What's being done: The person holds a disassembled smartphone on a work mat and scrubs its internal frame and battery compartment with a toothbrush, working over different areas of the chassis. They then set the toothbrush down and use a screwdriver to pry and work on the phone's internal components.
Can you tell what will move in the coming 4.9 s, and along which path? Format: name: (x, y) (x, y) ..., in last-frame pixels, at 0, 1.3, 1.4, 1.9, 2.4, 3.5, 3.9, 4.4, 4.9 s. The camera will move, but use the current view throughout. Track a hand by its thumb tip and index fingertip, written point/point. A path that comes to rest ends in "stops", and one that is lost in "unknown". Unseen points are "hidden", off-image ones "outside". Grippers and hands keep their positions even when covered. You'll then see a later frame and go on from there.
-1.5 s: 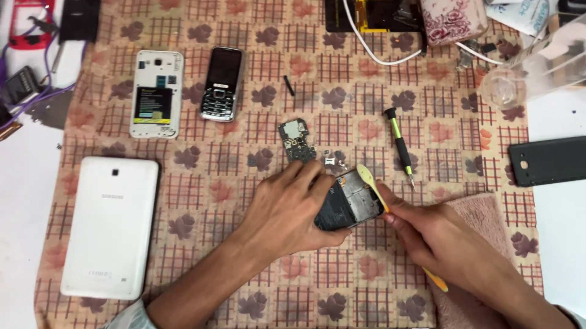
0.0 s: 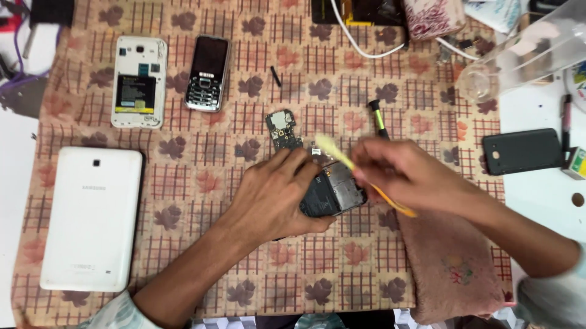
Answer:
yellow and orange toothbrush: (365, 180) (359, 186) (349, 186) (340, 190) (388, 206) (367, 218) (354, 208) (381, 204) (384, 192)
disassembled black smartphone chassis: (318, 196) (293, 173) (292, 174) (293, 174) stops
left hand: (324, 219)/(309, 167) (300, 202)/(287, 151) (302, 203)/(289, 152) stops
right hand: (357, 174)/(355, 179) (348, 182)/(332, 160) (341, 186)/(326, 165) (340, 196)/(324, 173) (359, 211)/(350, 202) (341, 207)/(327, 192) (342, 208)/(330, 186) (360, 204)/(346, 198) (371, 198)/(356, 191)

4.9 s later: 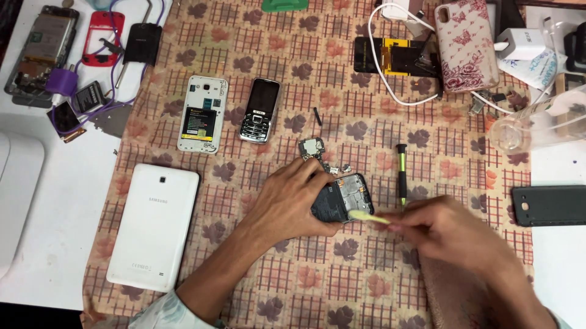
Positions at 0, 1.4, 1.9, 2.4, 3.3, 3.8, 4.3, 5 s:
yellow and orange toothbrush: (410, 229) (390, 233) (389, 225) (371, 224) (378, 211) (380, 211) (384, 209) (376, 223)
left hand: (333, 232)/(323, 179) (332, 235)/(324, 178) (332, 232)/(323, 180) (334, 232)/(325, 178) (342, 212)/(325, 173) (322, 186)/(332, 180) (320, 177)/(332, 177) (327, 193)/(331, 185)
right hand: (397, 234)/(383, 225) (395, 241)/(374, 194) (386, 223)/(375, 188) (376, 227)/(354, 191) (377, 224)/(375, 183) (374, 219)/(374, 187) (378, 212)/(377, 182) (371, 228)/(359, 191)

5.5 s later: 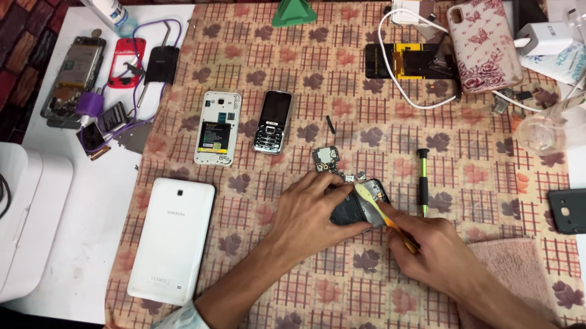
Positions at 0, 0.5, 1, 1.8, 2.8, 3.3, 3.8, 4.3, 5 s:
yellow and orange toothbrush: (394, 228) (395, 228) (398, 244) (395, 239) (401, 243) (405, 242) (403, 240) (429, 211) (467, 176)
left hand: (365, 230)/(347, 188) (365, 234)/(344, 188) (366, 241)/(347, 189) (372, 246)/(344, 188) (375, 248)/(344, 189) (373, 248)/(347, 189) (371, 246)/(345, 187) (371, 241)/(349, 181) (325, 185)/(342, 174)
right hand: (396, 236)/(382, 204) (393, 236)/(373, 203) (397, 249)/(373, 203) (389, 237)/(374, 197) (392, 242)/(372, 204) (392, 241)/(372, 206) (395, 238)/(378, 199) (432, 207)/(434, 175) (459, 179)/(482, 154)

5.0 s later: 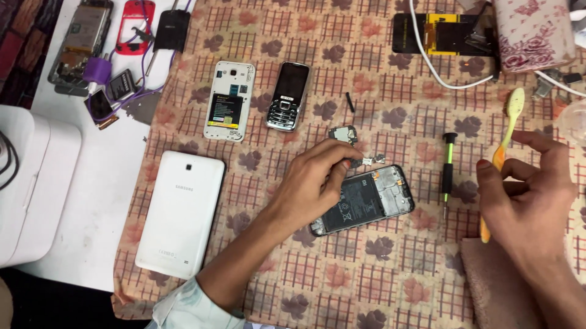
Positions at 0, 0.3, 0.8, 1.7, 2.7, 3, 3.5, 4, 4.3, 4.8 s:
yellow and orange toothbrush: (498, 164) (486, 166) (474, 165) (475, 162) (475, 162) (475, 162) (475, 162) (475, 162) (475, 162) (491, 159)
black and green screwdriver: (448, 170) (448, 170) (448, 170) (443, 185) (427, 222) (430, 255) (409, 264) (444, 245) (483, 215) (436, 159)
left hand: (340, 166)/(358, 155) (356, 185)/(358, 164) (335, 180)/(363, 162) (364, 230)/(362, 187) (365, 228)/(365, 185) (366, 228)/(366, 182) (363, 233)/(372, 190) (361, 233)/(373, 195) (360, 238)/(374, 213) (375, 226)/(367, 176)
right hand: (487, 167)/(516, 141) (475, 167)/(499, 139) (480, 163)/(493, 156) (434, 207)/(422, 194) (408, 226)/(404, 215) (403, 244)/(402, 241) (404, 241)/(392, 234) (415, 233)/(402, 220) (445, 195)/(486, 173) (463, 164)/(504, 133)

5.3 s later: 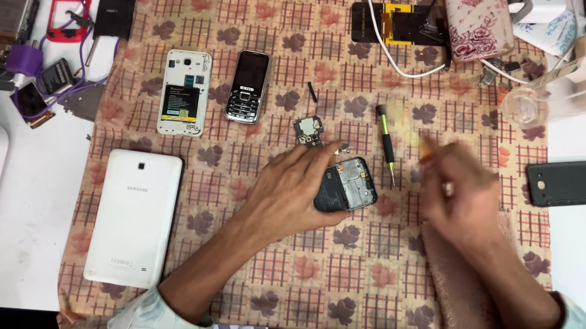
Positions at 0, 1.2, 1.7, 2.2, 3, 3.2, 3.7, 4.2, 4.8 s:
yellow and orange toothbrush: (428, 155) (380, 202) (405, 190) (444, 185) (456, 222) (452, 208) (395, 187) (381, 202) (425, 201)
left hand: (343, 221)/(330, 140) (344, 214)/(320, 126) (344, 212)/(324, 124) (351, 217)/(309, 117) (349, 214)/(318, 121) (350, 213)/(321, 123) (339, 194)/(324, 122) (318, 172)/(322, 121) (336, 181)/(331, 136)
right hand: (436, 163)/(423, 137) (390, 220)/(369, 191) (399, 185)/(406, 150) (432, 191)/(451, 174) (430, 219)/(494, 216) (433, 211)/(460, 195) (393, 189)/(386, 171) (385, 216)/(365, 184) (390, 187)/(409, 176)

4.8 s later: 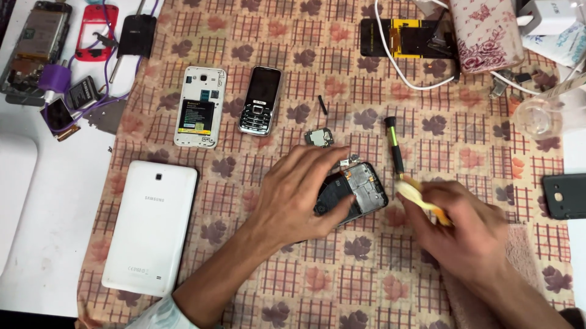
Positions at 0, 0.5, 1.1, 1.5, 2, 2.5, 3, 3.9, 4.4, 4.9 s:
yellow and orange toothbrush: (438, 212) (408, 206) (393, 218) (390, 219) (397, 213) (393, 213) (389, 217) (388, 217) (397, 214) (388, 216)
left hand: (347, 192)/(341, 147) (333, 181)/(332, 173) (327, 181)/(331, 173) (332, 180)/(332, 172) (335, 177)/(330, 174) (328, 179)/(332, 165) (328, 184)/(327, 177) (329, 179)/(327, 176) stops
right hand: (401, 198)/(420, 187) (408, 201)/(400, 184) (395, 224)/(374, 186) (398, 226)/(373, 191) (400, 218)/(378, 181) (407, 235)/(378, 184) (394, 232)/(371, 189) (400, 229)/(374, 192) (406, 232)/(378, 187) (399, 237)/(370, 193)

